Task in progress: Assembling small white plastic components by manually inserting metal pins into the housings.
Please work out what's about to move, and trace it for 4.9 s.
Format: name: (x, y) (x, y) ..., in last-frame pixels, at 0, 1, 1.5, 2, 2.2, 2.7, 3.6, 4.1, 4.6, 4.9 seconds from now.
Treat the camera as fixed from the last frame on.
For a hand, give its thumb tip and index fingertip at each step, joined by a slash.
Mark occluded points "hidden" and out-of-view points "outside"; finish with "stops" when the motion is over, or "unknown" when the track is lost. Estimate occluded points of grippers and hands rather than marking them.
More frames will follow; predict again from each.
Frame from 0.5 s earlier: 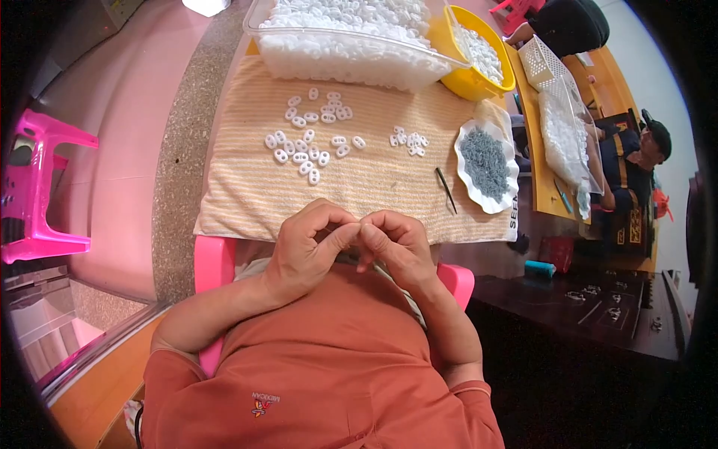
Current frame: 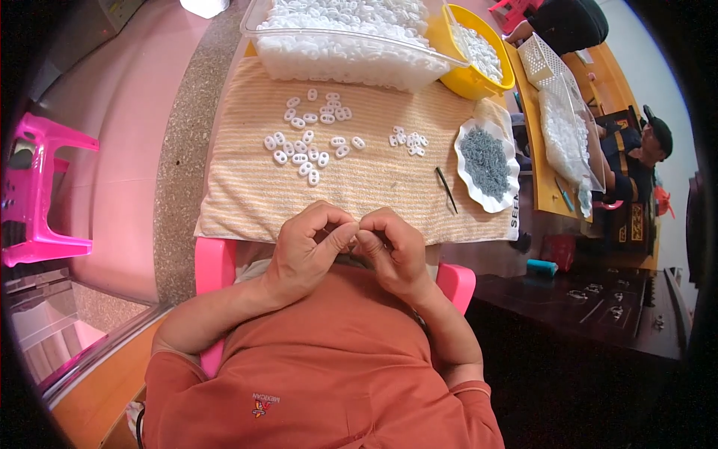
tiny metal spring: hidden hidden hidden (357, 222) (355, 217) (363, 210) (375, 198) stops
left hand: (353, 230)/(351, 227) (353, 231)/(349, 226) (353, 229)/(346, 225) (347, 223)/(340, 224) (350, 223)/(343, 221) (376, 199)/(375, 193) (373, 225)/(372, 231) (367, 223)/(372, 229) (360, 219)/(364, 213) (359, 220)/(363, 215)
right hand: (359, 235)/(360, 229) (363, 234)/(361, 231) (361, 235)/(357, 235) (366, 230)/(371, 226) (386, 219)/(391, 215) (407, 208)/(408, 206) (380, 235)/(386, 229) (384, 226)/(381, 223) (380, 223)/(375, 224) (378, 224)/(371, 226)

